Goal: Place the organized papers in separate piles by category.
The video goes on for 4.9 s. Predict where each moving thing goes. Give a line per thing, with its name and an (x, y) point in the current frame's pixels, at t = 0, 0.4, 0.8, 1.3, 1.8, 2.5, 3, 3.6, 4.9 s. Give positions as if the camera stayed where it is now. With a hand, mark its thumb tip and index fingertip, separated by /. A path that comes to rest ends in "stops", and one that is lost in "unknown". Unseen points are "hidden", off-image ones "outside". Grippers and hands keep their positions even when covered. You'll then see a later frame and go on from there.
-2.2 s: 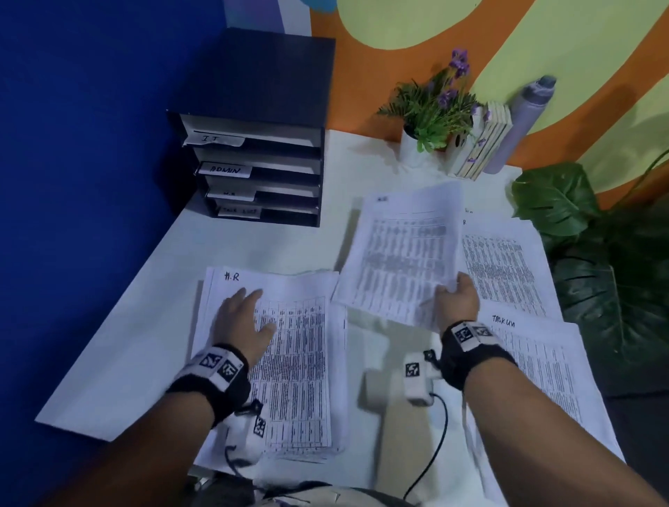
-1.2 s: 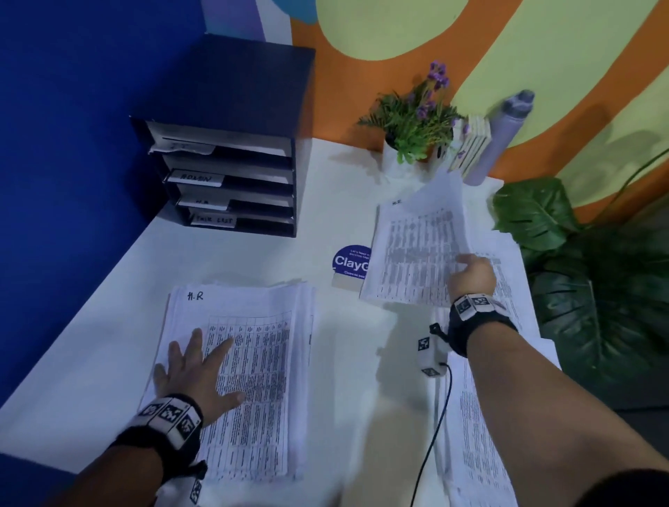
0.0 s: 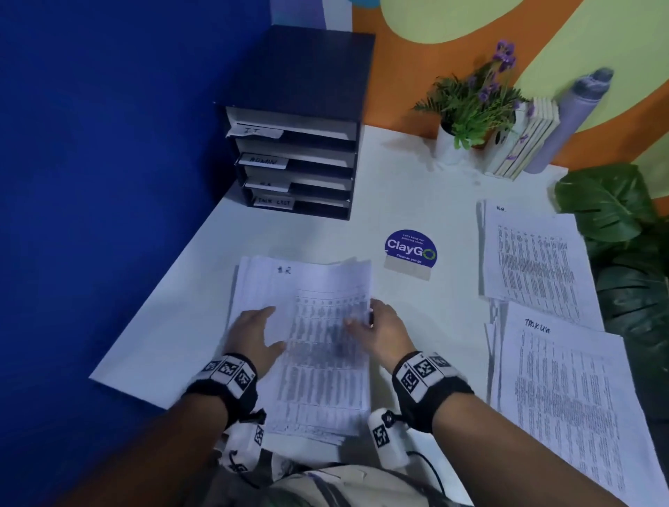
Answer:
bundle of papers marked H.R.: (316, 345) (352, 342) (353, 344) (347, 338) (344, 357) (344, 348) (350, 354) (356, 357) (523, 246)
left hand: (285, 340)/(271, 306) (272, 323)/(260, 299) (283, 323)/(282, 314) (277, 321)/(274, 305) (252, 330)/(244, 301) (269, 313)/(266, 317) (277, 317)/(265, 311) (266, 310)/(269, 310) (314, 318)/(300, 292)
right hand: (348, 318)/(359, 317) (399, 330)/(410, 319) (403, 334)/(426, 318) (389, 329)/(402, 309) (380, 345)/(397, 334) (391, 340)/(403, 318) (391, 341)/(395, 323) (400, 343)/(403, 320) (577, 290)/(576, 284)

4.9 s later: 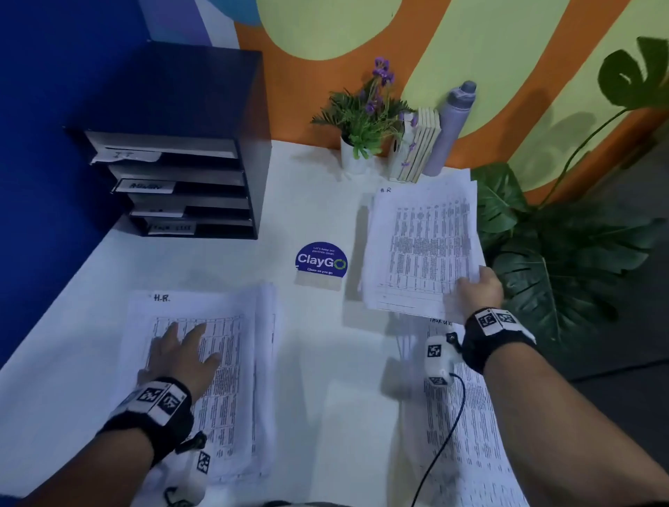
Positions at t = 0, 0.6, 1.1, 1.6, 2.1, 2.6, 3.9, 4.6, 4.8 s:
bundle of papers marked H.R.: (423, 246) (442, 256) (442, 256) (442, 256) (442, 256) (442, 256) (442, 256) hidden hidden
bundle of papers marked H.R.: (201, 378) (201, 378) (208, 380) (208, 376) (241, 370) (254, 346) (349, 276) (449, 264) (449, 264)
left hand: (218, 350)/(202, 324) (213, 362)/(184, 327) (160, 369)/(137, 330) (156, 366)/(144, 321) (151, 374)/(147, 378) (176, 371)/(176, 346) (264, 313)/(258, 290) (191, 360)/(150, 329) (179, 375)/(133, 347)
right hand: (465, 282)/(466, 276) (437, 273)/(431, 257) (253, 370)/(267, 371) (241, 356)/(252, 360) (284, 373)/(281, 367) (296, 335)/(299, 351) (398, 303)/(404, 281) (427, 273)/(424, 258) (327, 308)/(320, 305)

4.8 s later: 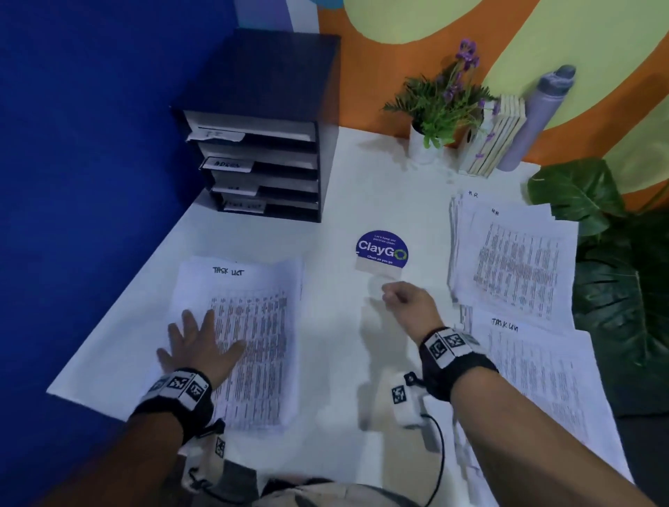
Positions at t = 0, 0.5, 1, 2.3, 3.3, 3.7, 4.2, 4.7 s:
bundle of papers marked Task List: (238, 343) (276, 340) (294, 332) (300, 329) (369, 267) (389, 239) (399, 229) (399, 229)
bundle of papers marked H.R.: hidden hidden (211, 318) (221, 305) (242, 293) (268, 304) (304, 304) (332, 319)
left hand: (244, 340)/(207, 309) (223, 336)/(209, 305) (207, 332)/(206, 315) (222, 319)/(218, 309) (197, 306)/(190, 304) (219, 311)/(213, 306) (243, 292)/(242, 296) (261, 290)/(260, 297)
right hand: (386, 296)/(379, 293) (318, 331)/(319, 327) (342, 334)/(346, 345) (348, 340)/(350, 335) (364, 325)/(352, 302) (385, 282)/(379, 259) (358, 290)/(361, 288) (399, 318)/(402, 313)

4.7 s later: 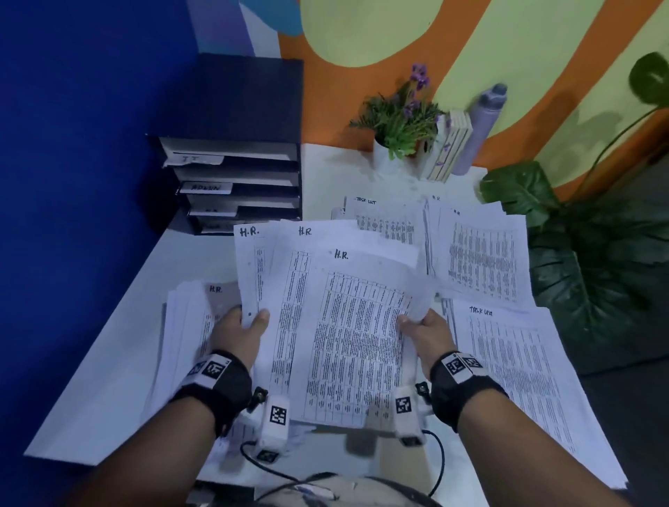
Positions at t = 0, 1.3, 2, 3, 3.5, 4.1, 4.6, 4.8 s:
bundle of papers marked H.R.: (337, 326) (339, 300) (349, 317) (470, 249) (481, 253) stops
bundle of papers marked H.R.: (199, 329) (199, 329) (199, 329) (199, 329) (199, 329) (280, 356) (292, 345) (297, 340)
left hand: (263, 307)/(263, 315) (244, 300)/(234, 299) (278, 299)/(281, 303) (280, 312)/(262, 287) (254, 350)/(212, 326) (250, 365)/(226, 331) (224, 349)/(218, 335) (216, 353)/(201, 308)
right hand: (396, 318)/(397, 312) (430, 296)/(430, 303) (408, 309)/(410, 286) (515, 289)/(507, 284) (464, 266)/(459, 255) (317, 341)/(319, 336) (338, 325)/(340, 317) (355, 333)/(355, 325)

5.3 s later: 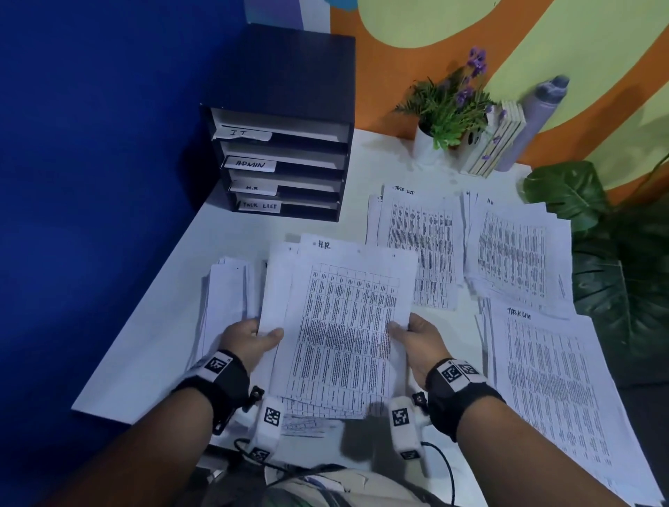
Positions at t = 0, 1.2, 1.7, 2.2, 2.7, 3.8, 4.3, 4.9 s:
bundle of papers marked H.R.: (340, 327) (354, 346) (356, 345) (338, 304) (460, 237) (529, 254) stops
printed sheet marked H.R.: hidden hidden hidden hidden (296, 341) (296, 341) (330, 323) (354, 324)
left hand: (281, 327)/(276, 326) (283, 328)/(262, 289) (283, 327)/(275, 289) (294, 294)/(280, 256) (312, 302)/(295, 275) (291, 355)/(237, 318) (262, 331)/(245, 316) (249, 347)/(235, 300)
right hand: (386, 329)/(385, 326) (405, 343)/(403, 330) (406, 343)/(406, 321) (385, 296)/(399, 272) (508, 289)/(508, 280) (351, 325)/(353, 322) (368, 327)/(372, 323) (391, 336)/(393, 329)

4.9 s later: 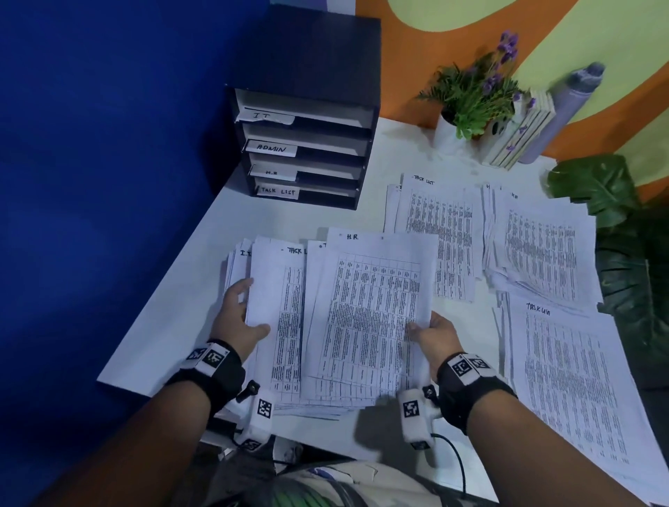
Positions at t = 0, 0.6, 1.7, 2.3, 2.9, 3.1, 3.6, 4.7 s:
printed sheet marked H.R.: (371, 312) (363, 308) (514, 232) (543, 248) stops
bundle of papers marked Task List: (287, 324) (286, 319) (415, 265) (456, 244) (453, 220) (448, 222) stops
bundle of papers marked Admin: hidden hidden (366, 287) (366, 287) (366, 287) (366, 287) (360, 296) (420, 327)
left hand: (267, 330)/(255, 283) (281, 312)/(272, 310) (360, 270)/(349, 258) (393, 250)/(391, 237) (290, 327)/(256, 296) (281, 326)/(249, 299) (297, 313)/(280, 291) (320, 295)/(316, 289)
right hand: (408, 325)/(409, 318) (397, 326)/(400, 315) (569, 287)/(568, 266) (459, 278)/(470, 240) (436, 258)/(432, 247) (370, 295)/(373, 301) (403, 300)/(405, 284) (446, 319)/(461, 329)

